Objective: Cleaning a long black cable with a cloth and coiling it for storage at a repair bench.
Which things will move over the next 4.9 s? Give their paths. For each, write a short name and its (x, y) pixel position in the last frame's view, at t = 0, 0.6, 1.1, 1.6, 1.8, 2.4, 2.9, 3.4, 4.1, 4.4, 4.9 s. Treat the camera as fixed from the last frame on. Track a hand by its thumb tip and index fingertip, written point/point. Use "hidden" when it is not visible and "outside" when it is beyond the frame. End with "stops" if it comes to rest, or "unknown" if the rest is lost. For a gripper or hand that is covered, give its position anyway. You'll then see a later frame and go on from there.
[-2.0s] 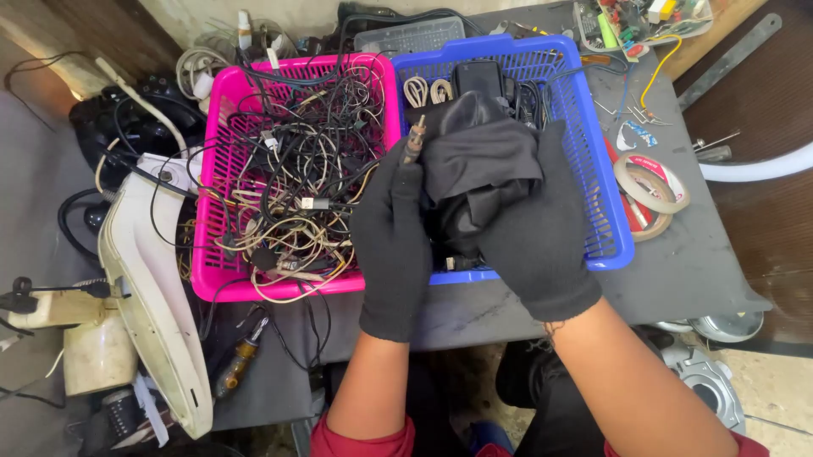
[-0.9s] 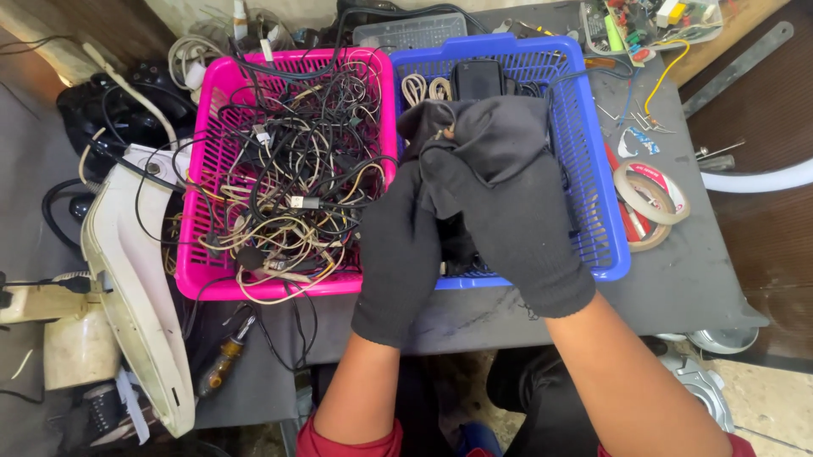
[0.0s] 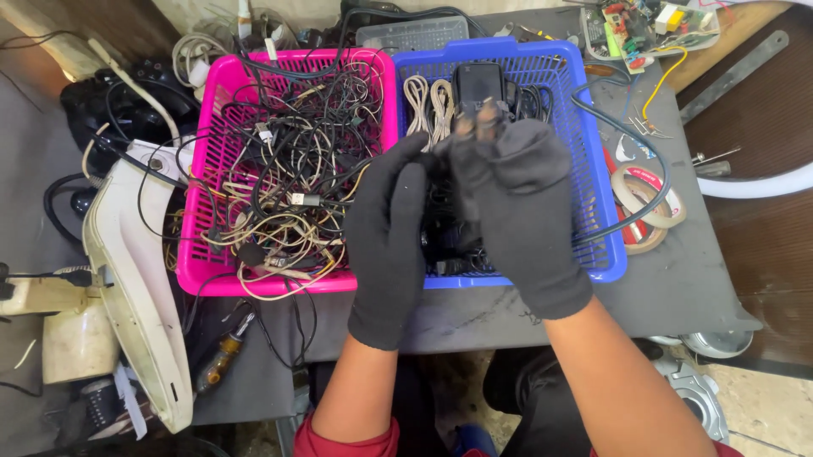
dark gray cleaning cloth: (514, 159) (459, 191) (467, 184) (460, 201) (460, 198) (461, 204) (478, 203) (474, 192) (465, 187) (475, 192) (463, 199)
long black twin RCA cable: (663, 178) (650, 165) (650, 161) (645, 156) (644, 156) (654, 171) (399, 211) (418, 189) (411, 190) (415, 192) (404, 188)
left hand: (410, 174)/(423, 143) (403, 167)/(436, 159) (399, 158)/(431, 162) (354, 156)/(385, 151) (380, 154)/(428, 160) (336, 159)/(379, 160) (275, 167)/(327, 156) (394, 164)/(428, 153) (394, 165)/(433, 151) (359, 152)/(409, 140) (345, 160)/(383, 147)
right hand: (453, 142)/(462, 123) (417, 211)/(424, 209) (418, 201)/(425, 187) (422, 217)/(436, 200) (423, 214)/(434, 195) (441, 224)/(453, 210) (462, 229)/(496, 233) (443, 201)/(455, 192) (425, 201)/(459, 196) (435, 218)/(476, 243) (435, 232)/(474, 238)

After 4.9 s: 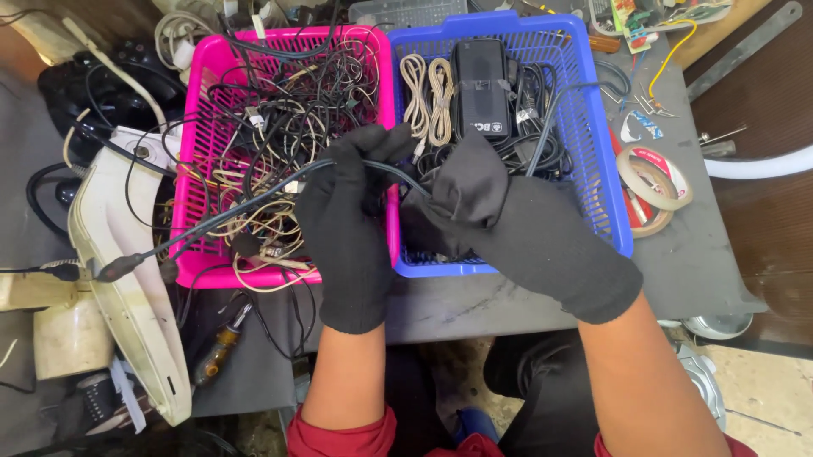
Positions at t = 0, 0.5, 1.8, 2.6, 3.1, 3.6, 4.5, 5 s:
dark gray cleaning cloth: (465, 188) (460, 182) (460, 185) (472, 178) (489, 170) (606, 95) (642, 27) (609, 147)
long black twin RCA cable: (404, 176) (409, 172) (401, 176) (428, 173) (436, 171) (447, 147) (496, 171) (467, 182)
left hand: (341, 148)/(381, 134) (385, 150)/(419, 158) (354, 138)/(377, 137) (415, 148)/(423, 153) (417, 145)/(420, 141) (360, 146)/(389, 143) (397, 155)/(429, 158) (365, 145)/(377, 131)
right hand: (436, 222)/(477, 228) (438, 203)/(446, 194) (429, 216)/(457, 207) (434, 195)/(468, 197) (463, 195)/(498, 195) (606, 120)/(617, 115) (631, 40)/outside (554, 132)/(539, 116)

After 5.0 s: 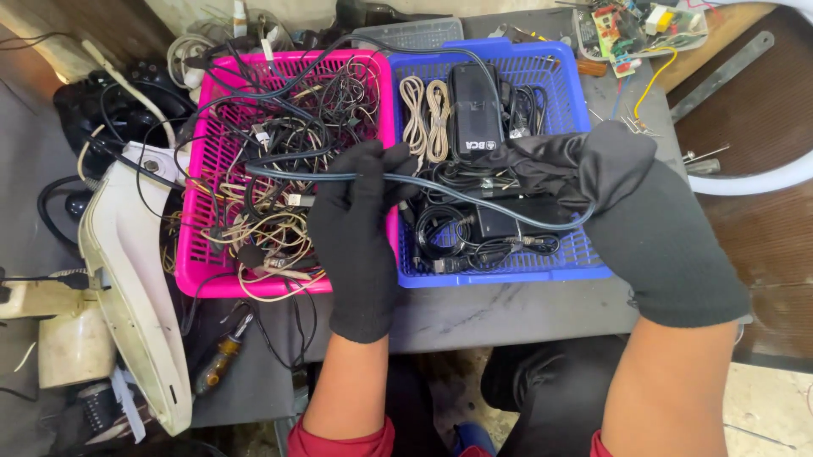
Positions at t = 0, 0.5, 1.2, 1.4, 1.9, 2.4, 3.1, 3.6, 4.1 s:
dark gray cleaning cloth: (594, 165) (688, 133) (484, 187) (478, 188) (481, 189) (480, 196) (460, 189) (454, 186) (466, 194)
long black twin RCA cable: (464, 197) (464, 204) (415, 188) (414, 192) (416, 191) (418, 195) (369, 175) (377, 176) (384, 178)
left hand: (367, 161)/(379, 148) (393, 167)/(391, 148) (351, 159)/(395, 140) (384, 160)/(423, 149) (374, 165)/(416, 150) (372, 161)/(420, 151) (391, 159)/(423, 151) (389, 164)/(421, 152) (403, 167)/(428, 151)
right hand: (544, 150)/(530, 136) (654, 86)/(590, 108) (462, 211)/(461, 182) (445, 211)/(475, 170) (456, 210)/(449, 168) (467, 222)/(464, 205) (453, 221)/(451, 181) (448, 215)/(451, 183) (457, 219)/(463, 193)

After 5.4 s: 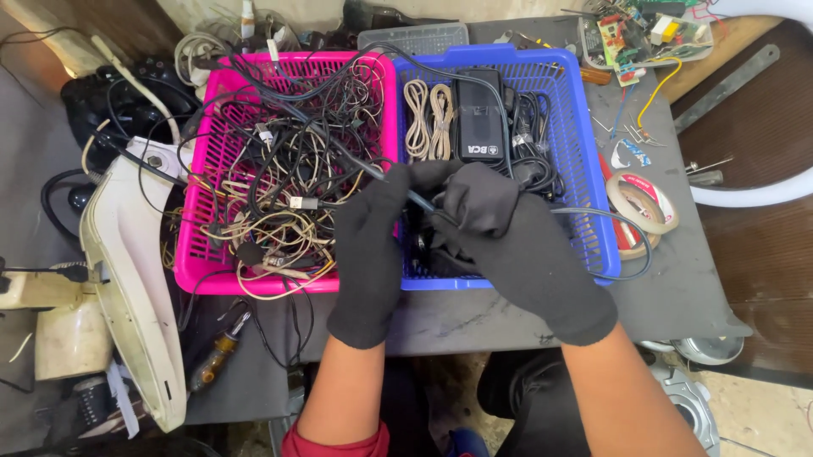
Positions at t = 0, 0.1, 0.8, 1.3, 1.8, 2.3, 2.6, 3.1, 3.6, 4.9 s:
dark gray cleaning cloth: (476, 206) (478, 203) (480, 223) (473, 208) (480, 207) (478, 207) (463, 211) (474, 207) stops
long black twin RCA cable: (422, 202) (397, 183) (426, 216) (421, 200) (421, 200) (421, 198) (418, 196) (420, 197) (419, 198) (410, 198)
left hand: (399, 160)/(435, 167) (421, 180)/(422, 229) (411, 173)/(435, 150) (393, 167)/(417, 150) (379, 165)/(405, 151) (385, 167)/(410, 151) (390, 164)/(415, 154) (400, 169)/(423, 160) (400, 171)/(424, 162) (373, 164)/(390, 150)
right hand: (451, 219)/(464, 216) (441, 221)/(454, 219) (462, 238)/(479, 245) (467, 222)/(455, 206) (455, 223)/(463, 221) (463, 215)/(453, 198) (482, 190)/(457, 209) (461, 223)/(471, 241) (454, 219)/(455, 188) (466, 225)/(477, 208)

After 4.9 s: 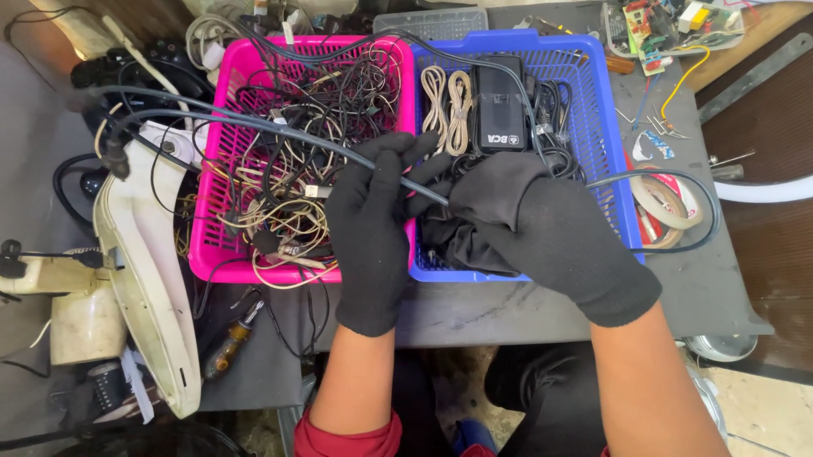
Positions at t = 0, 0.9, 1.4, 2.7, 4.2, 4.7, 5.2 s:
dark gray cleaning cloth: (485, 199) (475, 196) (460, 185) (462, 186) (503, 195) (454, 185) (439, 175)
long black twin RCA cable: (426, 192) (426, 191) (389, 167) (385, 166) (424, 186) (400, 182) (373, 183)
left hand: (390, 155)/(408, 141) (412, 162)/(436, 150) (415, 159)/(440, 140) (409, 157)/(434, 137) (325, 166)/(370, 135) (334, 166)/(373, 140) (322, 163)/(368, 154)
right hand: (481, 220)/(493, 203) (464, 215)/(464, 192) (442, 199)/(439, 178) (452, 210)/(474, 196) (511, 225)/(478, 172) (444, 201)/(458, 171) (405, 206)/(412, 176)

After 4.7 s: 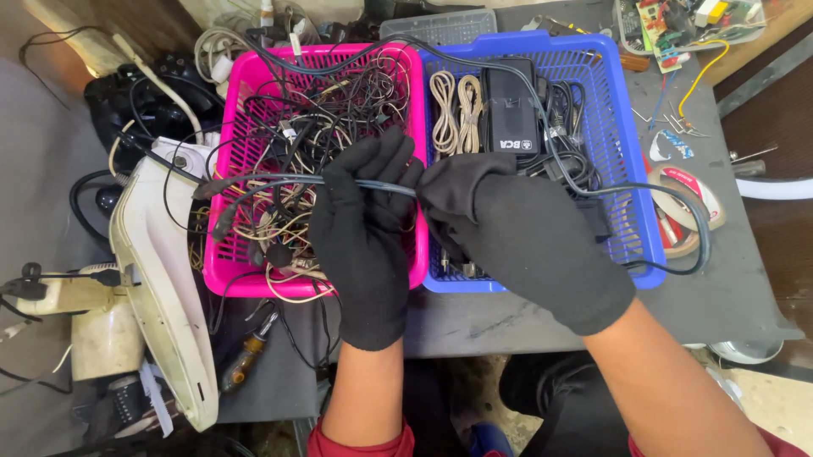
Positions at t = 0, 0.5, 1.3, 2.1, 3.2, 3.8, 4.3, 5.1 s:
dark gray cleaning cloth: (455, 190) (440, 180) (427, 184) (427, 171) (424, 182) (428, 188) (426, 182) (419, 191)
long black twin RCA cable: (400, 189) (373, 191) (382, 192) (353, 166) (357, 156) (363, 160) (357, 159) (349, 160)
left hand: (333, 176)/(372, 148) (320, 174)/(366, 163) (351, 167)/(398, 153) (376, 173)/(381, 124) (372, 168)/(401, 121) (369, 169)/(412, 132) (357, 166)/(406, 129) (353, 165)/(385, 118)
right hand: (446, 207)/(459, 177) (406, 212)/(413, 182) (411, 172)/(377, 162) (401, 182)/(377, 152) (389, 196)/(404, 218) (398, 213)/(399, 203) (412, 234)/(420, 215) (394, 225)/(402, 216)

